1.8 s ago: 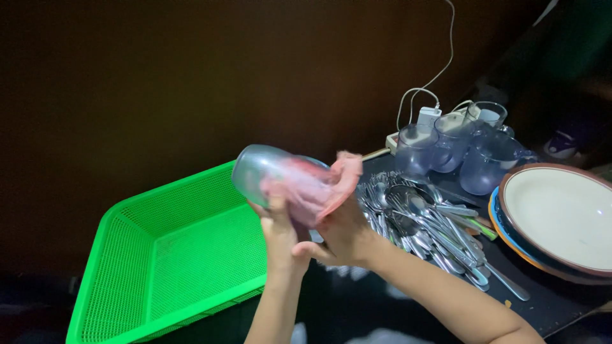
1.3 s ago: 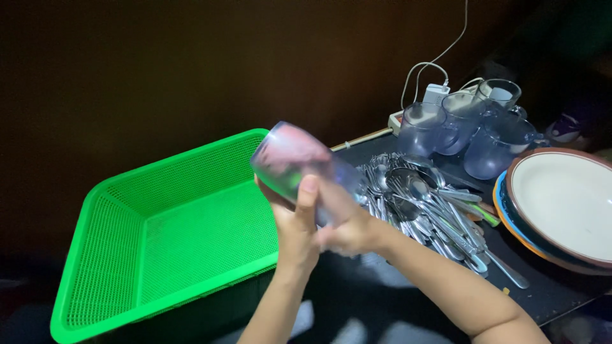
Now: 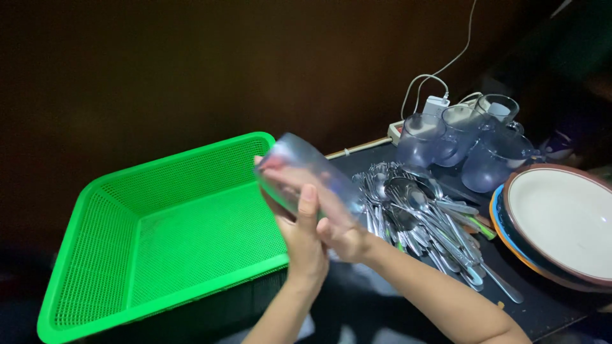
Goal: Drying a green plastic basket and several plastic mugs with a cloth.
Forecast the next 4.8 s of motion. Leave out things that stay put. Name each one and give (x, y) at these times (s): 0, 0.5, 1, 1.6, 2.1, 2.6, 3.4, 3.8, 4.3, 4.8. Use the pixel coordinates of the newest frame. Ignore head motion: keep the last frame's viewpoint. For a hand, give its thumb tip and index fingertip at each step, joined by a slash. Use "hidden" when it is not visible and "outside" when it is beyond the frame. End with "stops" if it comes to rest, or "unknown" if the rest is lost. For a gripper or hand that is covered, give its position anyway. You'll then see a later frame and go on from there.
translucent purple plastic mug: (308, 183) (245, 154) (289, 170) (332, 183) (310, 185) (318, 192) (288, 200) (295, 175) (291, 175) (342, 193)
pink and green cloth: (298, 177) (320, 172) (331, 185) (364, 160) (355, 207) (365, 190) (361, 205) (345, 241) (330, 193) (370, 160)
left hand: (294, 190)/(265, 168) (235, 187)/(190, 152) (306, 178)/(254, 140) (347, 190)/(308, 138) (301, 192)/(269, 139) (355, 204)/(285, 147) (303, 211)/(241, 164) (322, 180)/(263, 142) (308, 183)/(264, 148) (375, 209)/(325, 148)
right hand: (330, 220)/(285, 184) (373, 196)/(325, 162) (313, 198)/(322, 145) (354, 182)/(334, 154) (351, 174)/(331, 127) (363, 143)/(355, 161) (386, 151)/(360, 157) (334, 207)/(336, 205) (312, 229)/(310, 171) (409, 175)/(366, 125)

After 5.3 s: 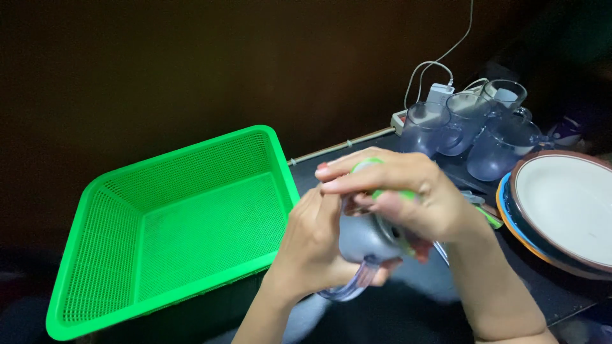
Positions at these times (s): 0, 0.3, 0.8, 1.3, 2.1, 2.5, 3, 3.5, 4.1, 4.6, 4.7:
translucent purple plastic mug: (363, 239) (318, 209) (283, 171) (314, 172) (316, 167) (309, 167) (326, 185) (322, 181) (281, 170) (333, 178) (342, 181)
pink and green cloth: (378, 196) (353, 173) (329, 168) (335, 184) (390, 143) (301, 160) (326, 180) (351, 186) (329, 191) (370, 149) (376, 129)
left hand: (392, 262)/(360, 184) (303, 221)/(261, 153) (257, 166)/(292, 156) (301, 173)/(253, 124) (270, 164)/(280, 144) (277, 175)/(253, 134) (299, 189)/(277, 138) (298, 179)/(262, 134) (290, 183)/(275, 152) (366, 201)/(297, 134) (373, 205)/(306, 133)
right hand: (372, 199)/(337, 191) (353, 145)/(309, 149) (319, 248)/(326, 198) (327, 207)/(328, 195) (410, 211)/(397, 154) (330, 210)/(308, 171) (345, 213)/(311, 174) (371, 160)/(324, 165) (334, 173)/(326, 186) (391, 152)/(351, 107) (386, 150)/(345, 120)

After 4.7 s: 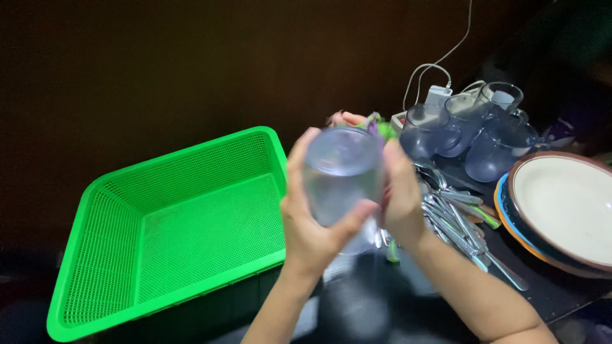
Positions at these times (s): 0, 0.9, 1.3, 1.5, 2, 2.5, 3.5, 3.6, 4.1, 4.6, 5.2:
translucent purple plastic mug: (344, 182) (346, 218) (311, 200) (271, 190) (360, 201) (318, 194) (346, 189) (329, 182) (359, 218) (302, 170) (324, 163)
pink and green cloth: (378, 132) (363, 140) (348, 156) (331, 194) (377, 137) (383, 186) (376, 128) (359, 149) (334, 149) (410, 184) (334, 171)
left hand: (375, 206)/(309, 135) (351, 240)/(327, 153) (311, 233)/(265, 160) (280, 219)/(217, 166) (383, 224)/(332, 145) (279, 189)/(295, 154) (366, 207)/(324, 135) (360, 203)/(317, 133) (355, 245)/(342, 161) (266, 169)/(293, 153) (323, 177)/(271, 137)
right hand: (387, 151)/(347, 122) (380, 133)/(346, 130) (363, 136)/(327, 136) (360, 199)/(336, 160) (412, 150)/(366, 122) (364, 158)/(355, 161) (391, 147)/(361, 121) (374, 176)/(349, 142) (371, 139)/(318, 149) (347, 191)/(359, 140) (338, 192)/(320, 162)

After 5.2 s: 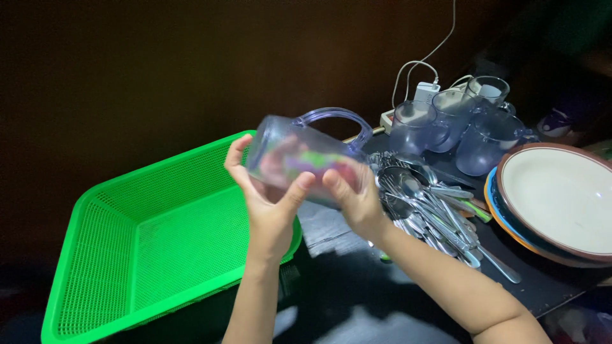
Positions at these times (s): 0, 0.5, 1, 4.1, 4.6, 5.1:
translucent purple plastic mug: (308, 162) (305, 171) (291, 175) (128, 206) stops
translucent purple plastic mug: (486, 144) (486, 144) (486, 144) (504, 99) (261, 174) (260, 171)
pink and green cloth: (320, 169) (318, 171) (374, 174) (540, 115) (312, 233) (274, 182)
left hand: (307, 177)/(256, 139) (306, 181)/(255, 160) (307, 193)/(251, 148) (153, 284)/(136, 244) (218, 157)/(247, 144) (237, 167)/(246, 152)
right hand: (324, 190)/(307, 160) (338, 167)/(307, 157) (359, 154)/(351, 127) (544, 107)/(532, 96) (307, 232)/(312, 216) (267, 241)/(258, 174)

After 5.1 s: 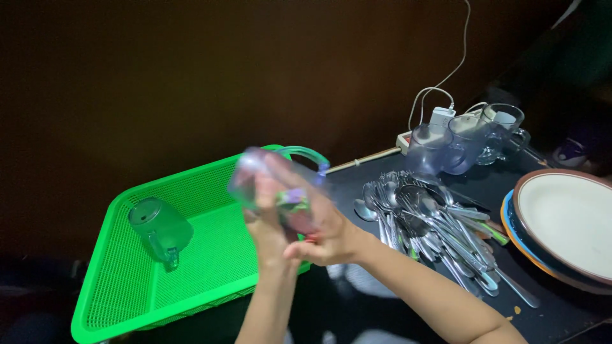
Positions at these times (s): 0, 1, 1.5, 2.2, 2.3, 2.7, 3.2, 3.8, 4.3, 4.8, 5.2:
translucent purple plastic mug: (282, 191) (290, 189) (297, 174) (329, 191) (289, 182) (300, 192) (294, 188) (323, 183) (304, 193) (299, 202) (308, 192)
pink and green cloth: (292, 201) (310, 199) (333, 189) (377, 164) (328, 186) (354, 189) (353, 191) (383, 154) (373, 188) (379, 199) (396, 193)
left hand: (257, 185)/(263, 169) (270, 192)/(270, 170) (297, 186)/(262, 148) (343, 195)/(292, 146) (301, 183)/(257, 144) (312, 203)/(268, 151) (306, 206)/(263, 149) (341, 215)/(282, 155) (349, 217)/(270, 169) (326, 215)/(254, 159) (330, 211)/(271, 161)
right hand: (283, 259)/(275, 192) (322, 188)/(276, 175) (319, 215)/(311, 158) (369, 159)/(358, 118) (321, 188)/(319, 146) (336, 184)/(325, 144) (335, 194)/(327, 142) (363, 137)/(355, 149) (370, 150)/(359, 149) (367, 143)/(358, 161) (368, 171)/(353, 171)

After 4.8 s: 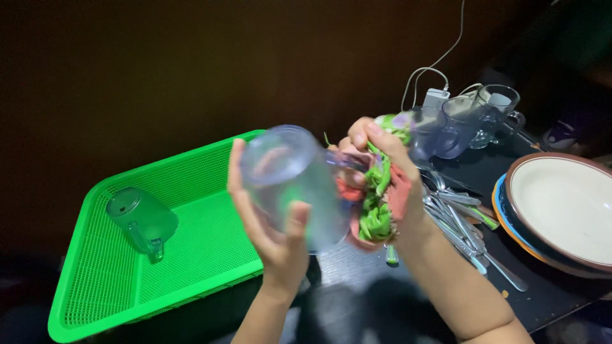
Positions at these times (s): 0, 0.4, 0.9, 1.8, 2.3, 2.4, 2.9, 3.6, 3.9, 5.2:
translucent purple plastic mug: (295, 189) (304, 179) (316, 180) (314, 208) (242, 186) (240, 186) (288, 172) (296, 188) (290, 187) (296, 177)
pink and green cloth: (378, 186) (396, 179) (354, 152) (327, 164) (304, 185) (318, 166) (290, 174) (285, 180) (272, 174) (332, 157)
left hand: (323, 202)/(248, 144) (326, 199)/(266, 148) (339, 192)/(287, 138) (330, 220)/(297, 153) (207, 186)/(244, 152) (198, 184)/(234, 155) (248, 177)/(251, 156) (269, 183)/(248, 145) (257, 179)/(234, 143) (319, 200)/(257, 154)
right hand: (366, 127)/(357, 147) (367, 157)/(351, 158) (383, 131)/(334, 100) (332, 157)/(293, 169) (305, 165)/(278, 161) (321, 157)/(314, 142) (282, 227)/(284, 191) (308, 225)/(273, 175) (279, 249)/(256, 205) (317, 196)/(328, 147)

